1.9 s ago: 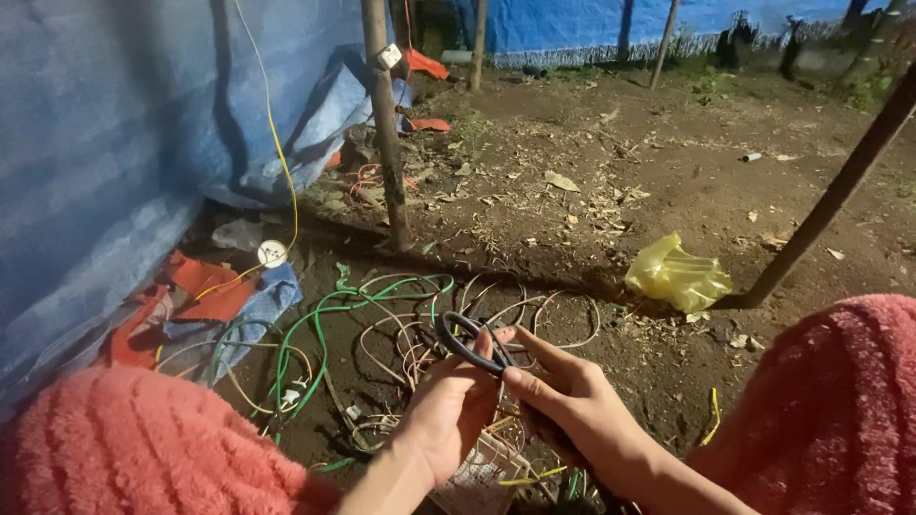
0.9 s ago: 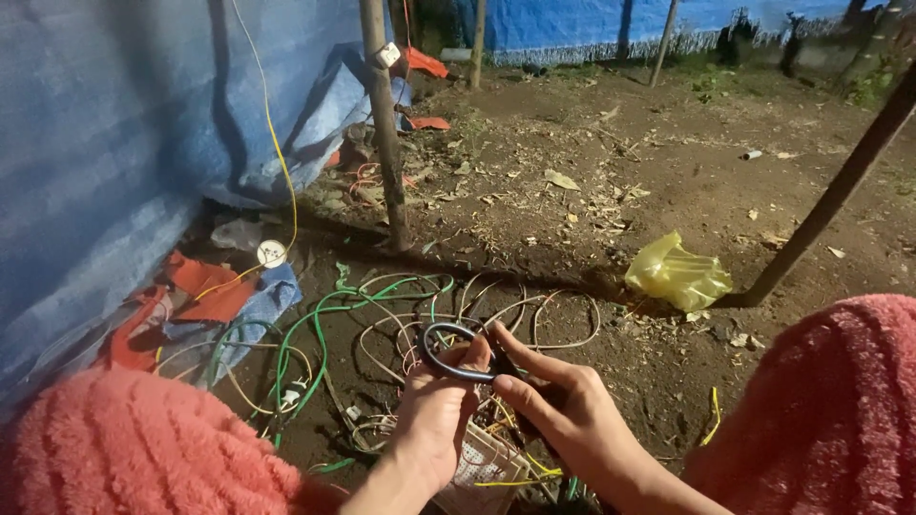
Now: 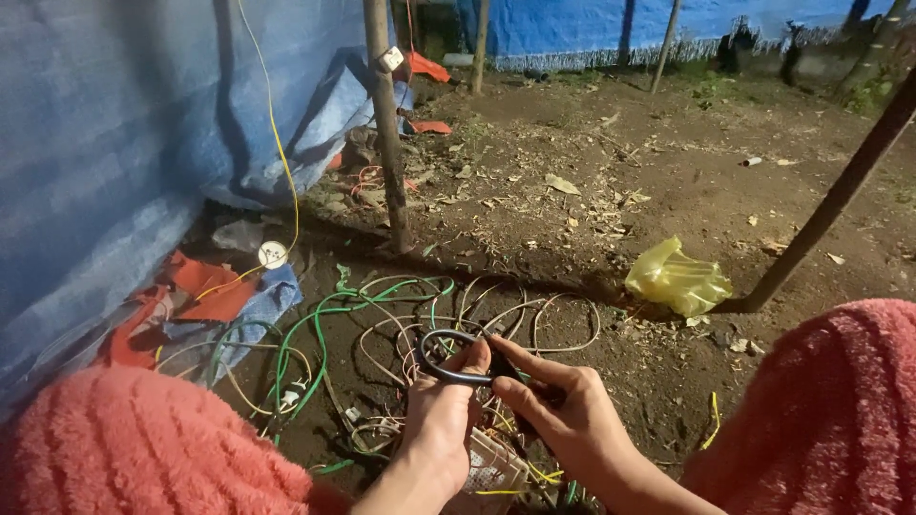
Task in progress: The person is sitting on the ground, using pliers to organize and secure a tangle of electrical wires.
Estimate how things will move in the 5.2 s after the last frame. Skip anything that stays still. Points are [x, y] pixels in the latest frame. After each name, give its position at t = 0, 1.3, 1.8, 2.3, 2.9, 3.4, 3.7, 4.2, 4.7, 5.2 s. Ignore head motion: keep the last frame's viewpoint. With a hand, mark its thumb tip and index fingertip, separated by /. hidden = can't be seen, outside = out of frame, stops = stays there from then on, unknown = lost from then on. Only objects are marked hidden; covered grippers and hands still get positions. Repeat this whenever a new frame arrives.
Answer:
black scissors: [512, 391] [593, 385] [589, 389] [587, 392] [590, 388] [519, 389] [533, 385] [576, 383] [581, 387] [594, 386]
short red wire piece: hidden [438, 207] [450, 208] [442, 205] [456, 264] [490, 319] [490, 321] [489, 323] [488, 326] [501, 297]
left hand: [484, 349]/[494, 364] [414, 247]/[442, 211] [436, 245]/[451, 206] [420, 240]/[451, 208] [433, 284]/[466, 269] [469, 343]/[475, 374] [471, 350]/[478, 341] [478, 345]/[484, 341] [477, 342]/[483, 336] [478, 312]/[494, 324]
right hand: [496, 391]/[488, 342] [591, 335]/[581, 358] [584, 341]/[557, 334] [580, 346]/[554, 323] [586, 334]/[579, 383] [509, 382]/[509, 308] [523, 372]/[511, 316] [577, 332]/[593, 406] [574, 339]/[516, 332] [593, 333]/[608, 388]

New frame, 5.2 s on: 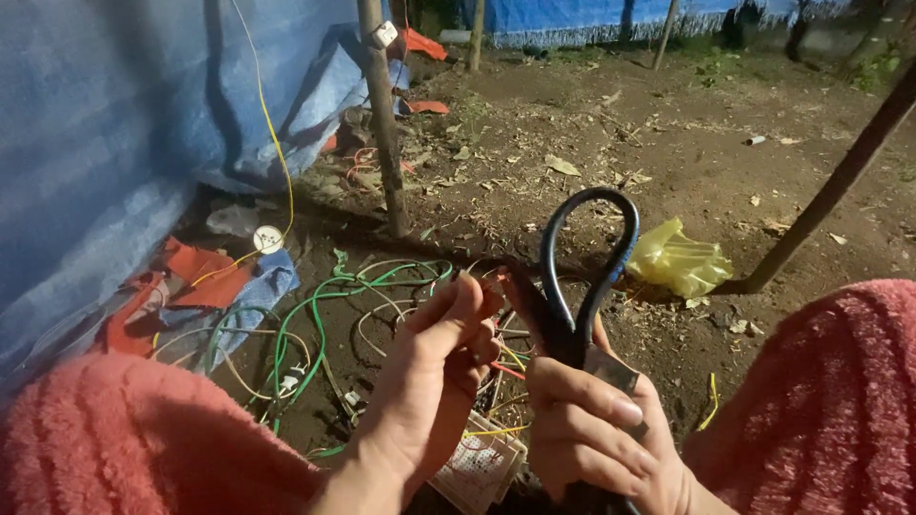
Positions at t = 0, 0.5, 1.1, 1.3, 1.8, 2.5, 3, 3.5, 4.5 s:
black scissors: [590, 369] [601, 371] [609, 372] [607, 371] [591, 368] [573, 380] [532, 378] [527, 385] [533, 380]
short red wire piece: [494, 279] [513, 273] [513, 269] [512, 269] [495, 284] hidden hidden hidden hidden
left hand: [470, 294]/[487, 307] [496, 303]/[502, 290] [509, 299]/[514, 292] [459, 337]/[501, 283] [465, 327]/[481, 298] [461, 327]/[478, 310] [468, 337]/[484, 334] [469, 351]/[488, 365] [483, 359]/[500, 363]
right hand: [589, 315]/[603, 371] [603, 323]/[526, 269] [612, 324]/[646, 412] [606, 311]/[642, 410] [590, 313]/[548, 305] [565, 333]/[576, 399] [531, 354]/[491, 325] [530, 359]/[492, 350] [534, 355]/[531, 384]

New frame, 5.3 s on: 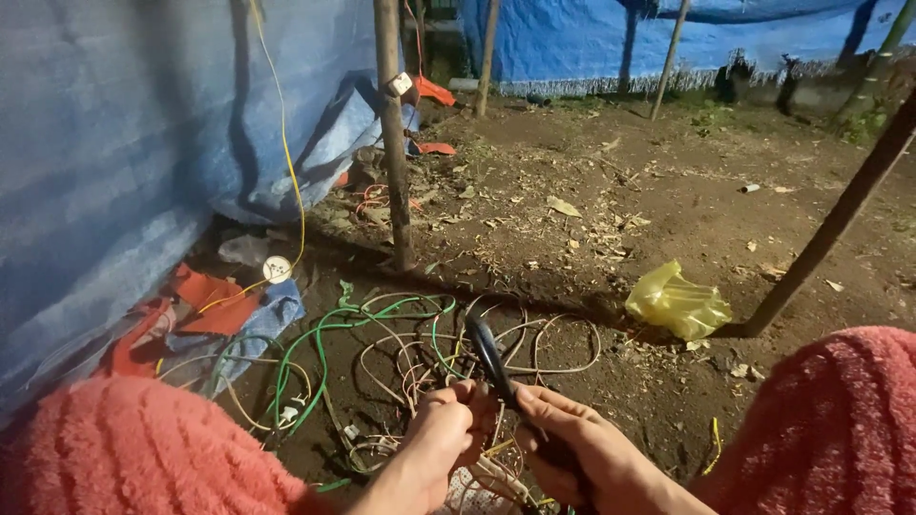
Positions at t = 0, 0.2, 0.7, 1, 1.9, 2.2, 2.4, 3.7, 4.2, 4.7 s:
black scissors: [530, 426] [529, 420] [535, 417] [526, 417] [583, 410] [579, 412] [578, 414] [528, 433] stops
short red wire piece: hidden hidden hidden hidden [467, 310] [472, 327] [476, 330] hidden hidden hidden
left hand: [469, 418]/[488, 405] [483, 407]/[506, 409] [500, 380]/[509, 405] [509, 383]/[503, 433] [457, 341]/[465, 321] [467, 350]/[467, 338] [473, 358]/[468, 348] [470, 402]/[473, 404] [469, 404]/[474, 401] [484, 413]/[487, 409]
right hand: [533, 398]/[522, 423] [531, 400]/[502, 394] [541, 392]/[521, 401] [522, 402]/[506, 405] [583, 359]/[574, 401] [578, 365]/[569, 404] [575, 366]/[568, 405] [521, 406]/[484, 382] [525, 405]/[491, 395] [528, 404]/[509, 414]

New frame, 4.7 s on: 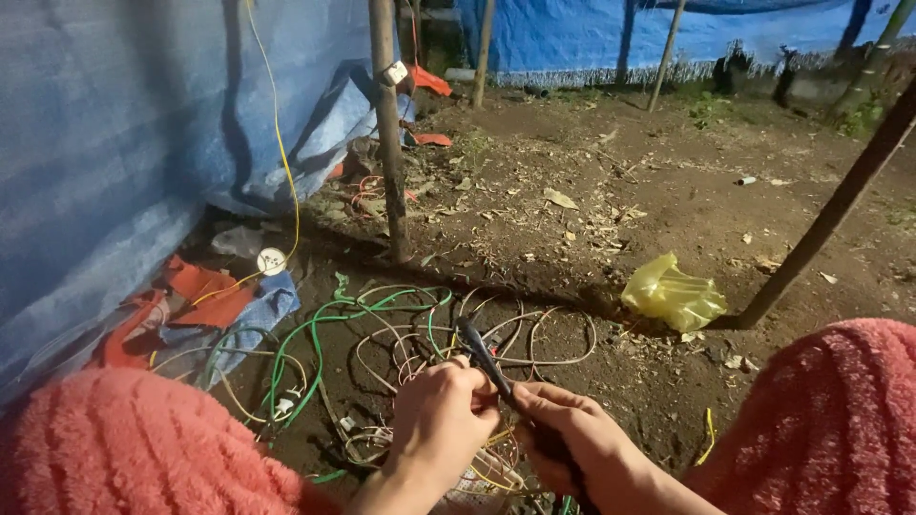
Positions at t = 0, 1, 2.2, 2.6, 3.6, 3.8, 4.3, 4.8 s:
black scissors: [530, 419] [528, 422] [529, 417] [534, 409] [532, 415] [536, 410] [569, 394] [584, 374]
short red wire piece: hidden hidden hidden hidden hidden hidden [500, 360] [511, 339]
left hand: [484, 404]/[486, 400] [477, 413]/[487, 408] [476, 402]/[491, 402] [478, 388]/[487, 398] [527, 388]/[492, 423] [516, 390]/[509, 410] [489, 380]/[501, 370] [492, 363]/[502, 350]
right hand: [528, 396]/[509, 405] [526, 397]/[529, 428] [529, 390]/[516, 412] [535, 388]/[522, 414] [534, 397]/[518, 404] [537, 388]/[526, 400] [569, 358]/[577, 400] [578, 384]/[612, 385]

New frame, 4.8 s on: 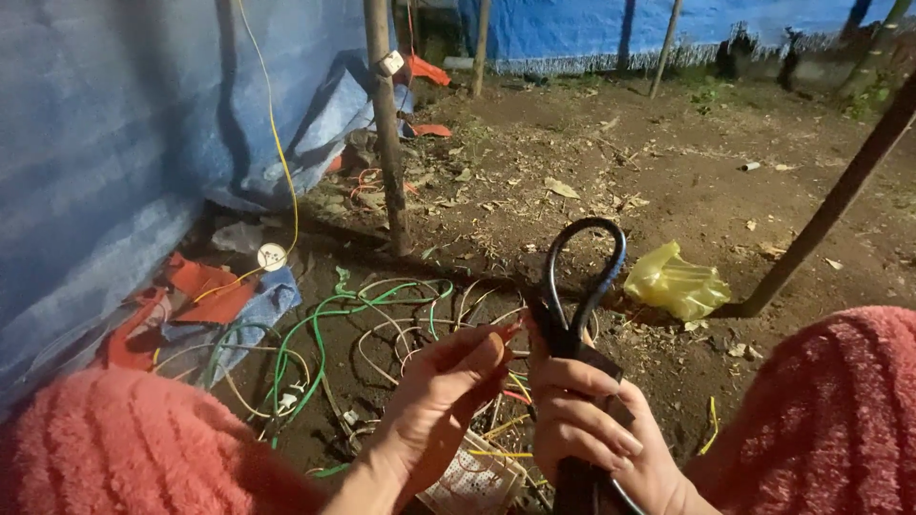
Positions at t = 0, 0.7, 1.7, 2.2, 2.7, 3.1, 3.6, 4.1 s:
black scissors: [581, 363] [561, 373] [587, 364] [565, 382] [527, 392] [517, 391] stops
short red wire piece: [508, 330] [509, 330] [504, 311] [484, 321] [491, 325] stops
left hand: [488, 355]/[499, 342] [499, 359]/[504, 347] [482, 332]/[483, 322] [479, 336]/[477, 320] [459, 360]/[476, 343] [461, 356]/[462, 340] [480, 346]/[478, 369] [475, 345]/[486, 353]
right hand: [575, 374]/[609, 374] [548, 357]/[595, 384] [588, 329]/[508, 315] [574, 338]/[548, 344] [523, 376]/[500, 327] [512, 381]/[499, 326] [513, 384]/[518, 311] [502, 390]/[510, 313]

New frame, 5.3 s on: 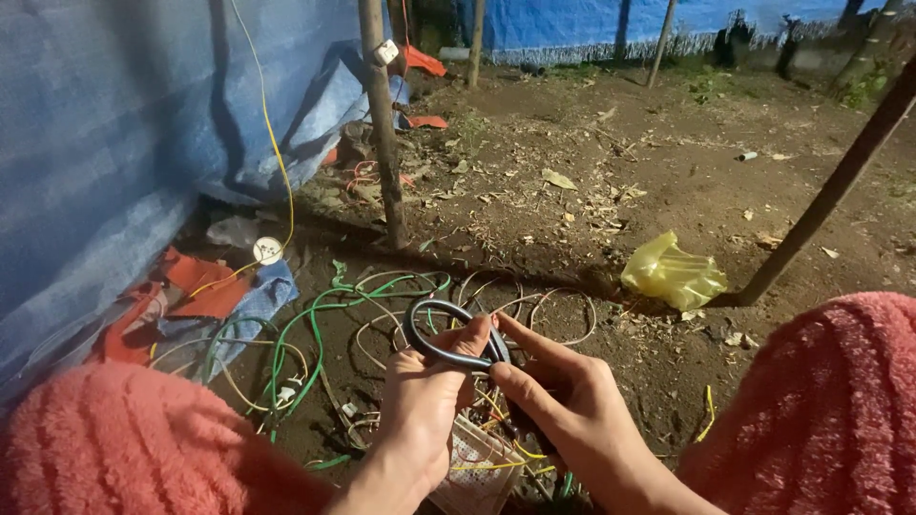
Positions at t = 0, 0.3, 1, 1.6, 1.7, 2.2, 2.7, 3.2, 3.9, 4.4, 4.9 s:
right hand: [497, 377]/[494, 321] [502, 378]/[504, 310] [492, 385]/[498, 313] [493, 383]/[498, 322] [490, 382]/[498, 325] [500, 381]/[509, 309] [498, 380]/[492, 327] [501, 381]/[499, 320] [498, 379]/[493, 332] [497, 382]/[506, 299] [504, 374]/[497, 310]

